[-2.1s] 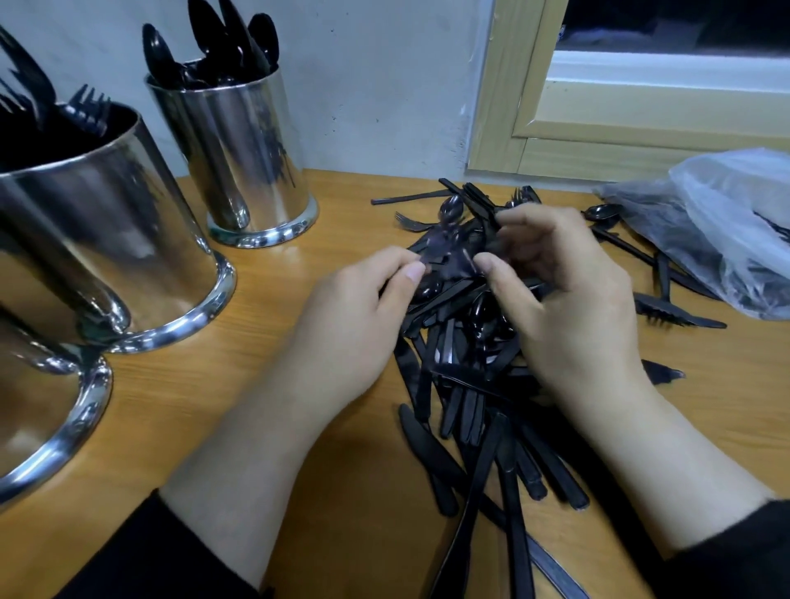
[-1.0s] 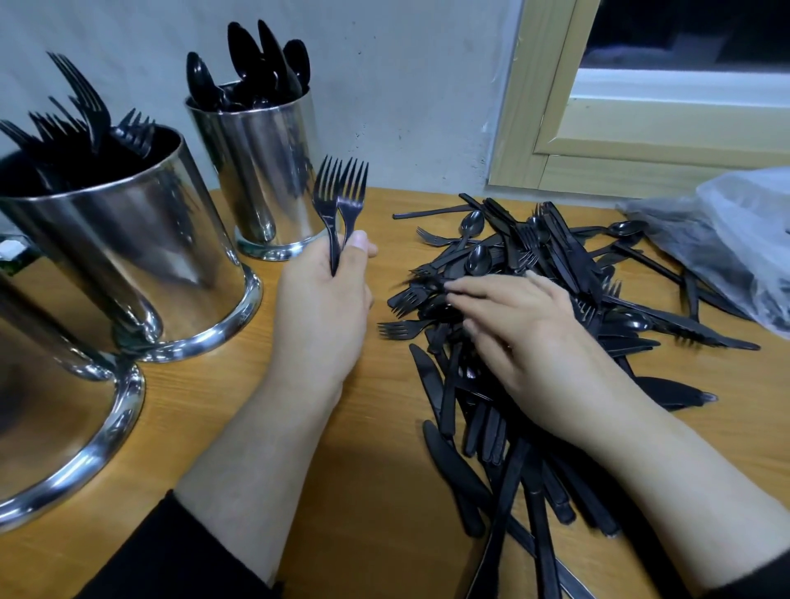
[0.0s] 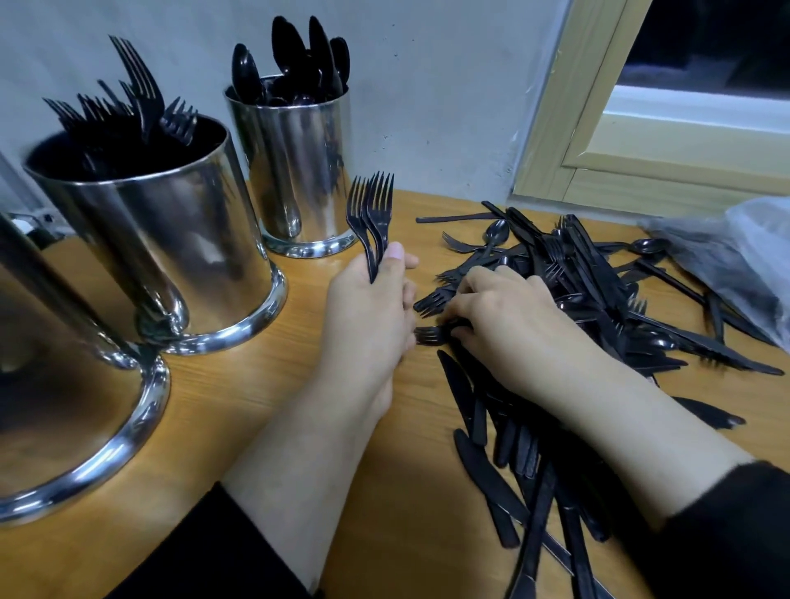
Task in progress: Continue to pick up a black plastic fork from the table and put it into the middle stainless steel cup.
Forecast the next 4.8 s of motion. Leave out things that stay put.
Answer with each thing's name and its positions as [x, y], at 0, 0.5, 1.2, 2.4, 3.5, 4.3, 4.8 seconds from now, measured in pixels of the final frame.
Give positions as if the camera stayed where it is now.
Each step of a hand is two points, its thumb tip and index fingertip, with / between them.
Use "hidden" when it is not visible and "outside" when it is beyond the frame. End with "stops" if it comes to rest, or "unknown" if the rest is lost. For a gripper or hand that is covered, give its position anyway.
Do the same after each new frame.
bunch of black plastic forks: [373, 235] [348, 222] [364, 216] [462, 277] [508, 291] [470, 273] [510, 287]
bunch of black plastic spoons: hidden hidden hidden hidden [574, 303] [506, 271] [552, 285]
black plastic fork: [454, 333] [454, 336] [465, 230] hidden hidden hidden hidden
left hand: [392, 246]/[415, 266] [374, 228]/[396, 253] [381, 231]/[411, 258] [493, 287]/[477, 320] [524, 307]/[538, 333] [489, 291]/[502, 311] [529, 316]/[524, 349]
right hand: [453, 320]/[438, 312] [444, 328]/[441, 321] [461, 222]/[466, 226] [553, 326]/[553, 328] [611, 278]/[617, 288] [564, 313]/[564, 317] [603, 284]/[608, 293]

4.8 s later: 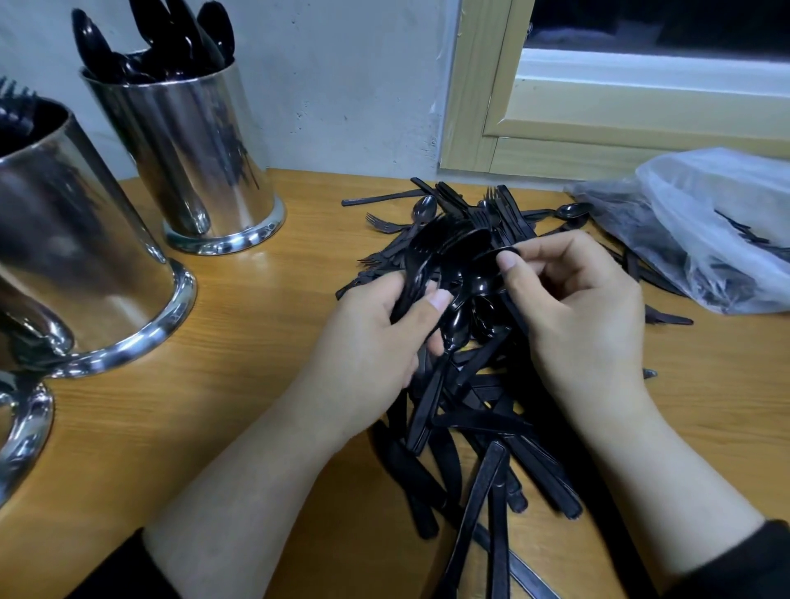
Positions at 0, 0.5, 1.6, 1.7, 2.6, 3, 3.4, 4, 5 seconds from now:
bunch of black plastic forks: [416, 266] [392, 260] [375, 249] [368, 246] [376, 258] [376, 259] [383, 262] [379, 259] [389, 262]
bunch of black plastic spoons: [457, 259] [422, 252] [403, 237] [395, 234] [407, 245] [408, 244] [415, 245] [410, 239] [424, 241]
left hand: [437, 293]/[436, 328] [420, 287]/[414, 320] [404, 270]/[398, 310] [396, 267]/[393, 304] [410, 283]/[407, 314] [412, 280]/[411, 310] [416, 282]/[416, 312] [416, 279]/[419, 301] [419, 273]/[428, 290]
right hand: [506, 252]/[511, 262] [477, 315]/[467, 279] [461, 304]/[462, 299] [475, 287]/[474, 284] [462, 323]/[467, 302] [460, 315]/[460, 299] [455, 325]/[453, 323] [474, 282]/[468, 276] [505, 258]/[507, 252]

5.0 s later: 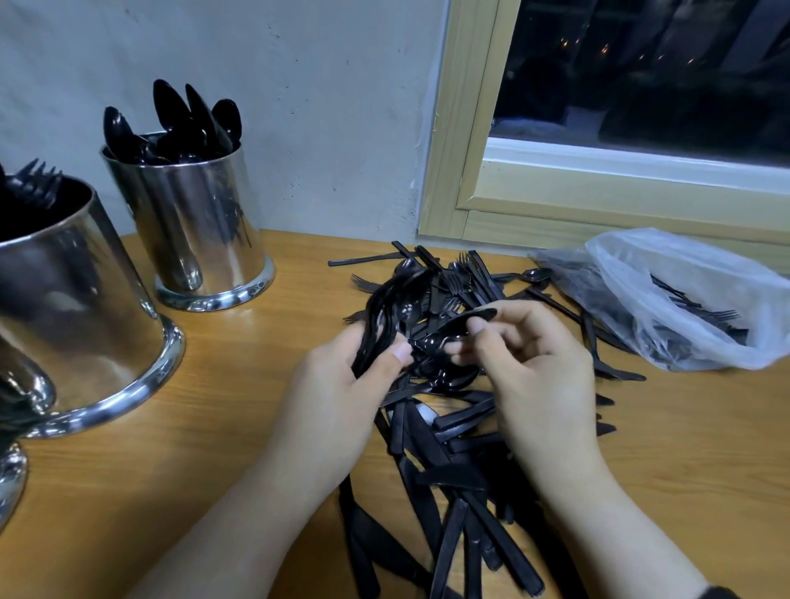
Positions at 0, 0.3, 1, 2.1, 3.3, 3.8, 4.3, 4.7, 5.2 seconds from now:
bunch of black plastic forks: [374, 327] [371, 328] [329, 308] [346, 321] [380, 333] [384, 324] [387, 331] [322, 268] outside
bunch of black plastic spoons: [405, 309] [415, 316] [368, 295] [391, 311] [424, 348] [427, 346] [425, 356] [397, 312] outside
left hand: [401, 338]/[408, 352] [398, 348]/[403, 371] [359, 327]/[361, 346] [377, 342]/[378, 353] [414, 365]/[418, 380] [404, 349]/[413, 382] [404, 350]/[412, 377] [347, 292]/[366, 334] outside
right hand: [476, 324]/[477, 320] [466, 322]/[465, 317] [456, 338]/[451, 329] [448, 366]/[470, 366] [455, 321]/[446, 305] [451, 315]/[439, 283] [448, 322]/[440, 311] [436, 257]/[426, 251] outside

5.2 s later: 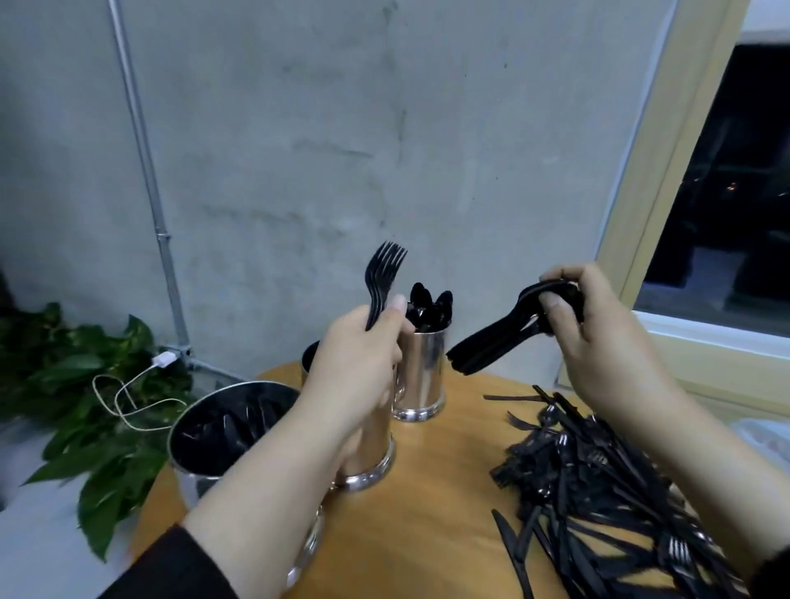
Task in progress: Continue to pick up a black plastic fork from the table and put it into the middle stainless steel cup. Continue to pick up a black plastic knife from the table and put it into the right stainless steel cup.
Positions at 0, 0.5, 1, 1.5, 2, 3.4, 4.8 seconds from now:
bunch of black plastic forks: [380, 287] [339, 251] [347, 262] [350, 266] [365, 281] hidden hidden
bunch of black plastic spoons: [512, 329] [420, 270] [400, 297] [395, 300] hidden hidden hidden
left hand: [395, 298]/[405, 333] [347, 265]/[347, 291] [353, 275]/[348, 301] [357, 283]/[351, 308] [366, 303]/[359, 318] outside/[507, 578] outside
right hand: [545, 293]/[539, 285] [437, 236]/[436, 234] [399, 280]/[405, 278] [382, 239]/[376, 243] [382, 269]/[373, 266] outside outside

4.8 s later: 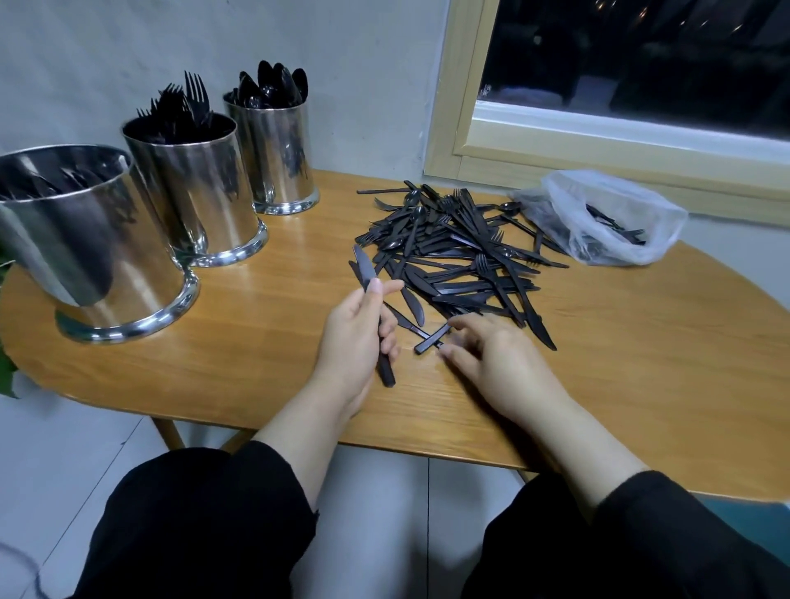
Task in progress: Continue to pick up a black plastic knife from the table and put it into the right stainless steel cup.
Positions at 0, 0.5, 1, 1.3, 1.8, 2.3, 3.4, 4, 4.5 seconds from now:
bunch of black plastic knives: [374, 309] [387, 293] [381, 285] [393, 284] [381, 289] [387, 285] [385, 291] [367, 288] [310, 280]
black plastic knife: [420, 332] [429, 338] [445, 307] [456, 293] hidden hidden hidden hidden hidden
black plastic knife: hidden hidden [421, 339] [421, 339] [421, 339] [421, 339] [421, 339] [421, 339] [400, 328]
left hand: [375, 284]/[399, 287] [386, 290]/[409, 290] [382, 291]/[404, 284] [398, 286]/[415, 308] [388, 287]/[408, 301] [401, 293]/[419, 305] [410, 297]/[417, 307] [373, 289]/[386, 303] [338, 279]/[329, 313]
right hand: [442, 345]/[449, 329] [448, 346]/[448, 346] [465, 334]/[466, 325] [485, 325]/[476, 312] [493, 318]/[493, 306] [481, 311]/[481, 309] [534, 323]/[541, 322] [441, 296]/[452, 259] [432, 351]/[445, 355]

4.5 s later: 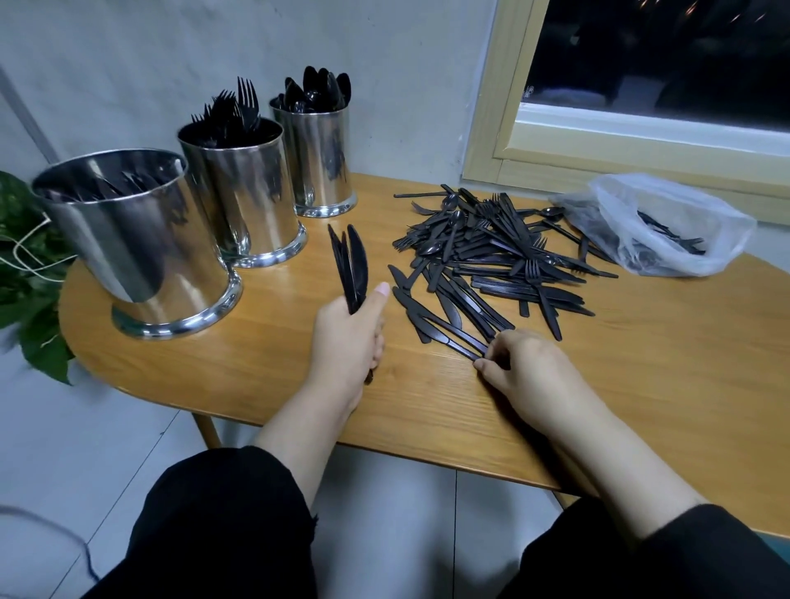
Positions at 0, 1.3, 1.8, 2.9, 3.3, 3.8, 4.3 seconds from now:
bunch of black plastic knives: [354, 284] [346, 273] [337, 277] [351, 276] [370, 272] [389, 274] [392, 274]
left hand: [382, 284]/[371, 318] [375, 274]/[383, 293] [380, 275]/[373, 287] [385, 277]/[387, 296] [395, 270]/[407, 302] [415, 277]/[419, 295] [419, 278]/[421, 293]
right hand: [474, 361]/[488, 366] [461, 332]/[464, 338] [387, 321]/[392, 322] [463, 327]/[462, 325] [490, 326]/[491, 322] [515, 340]/[514, 341] [515, 336]/[518, 343]

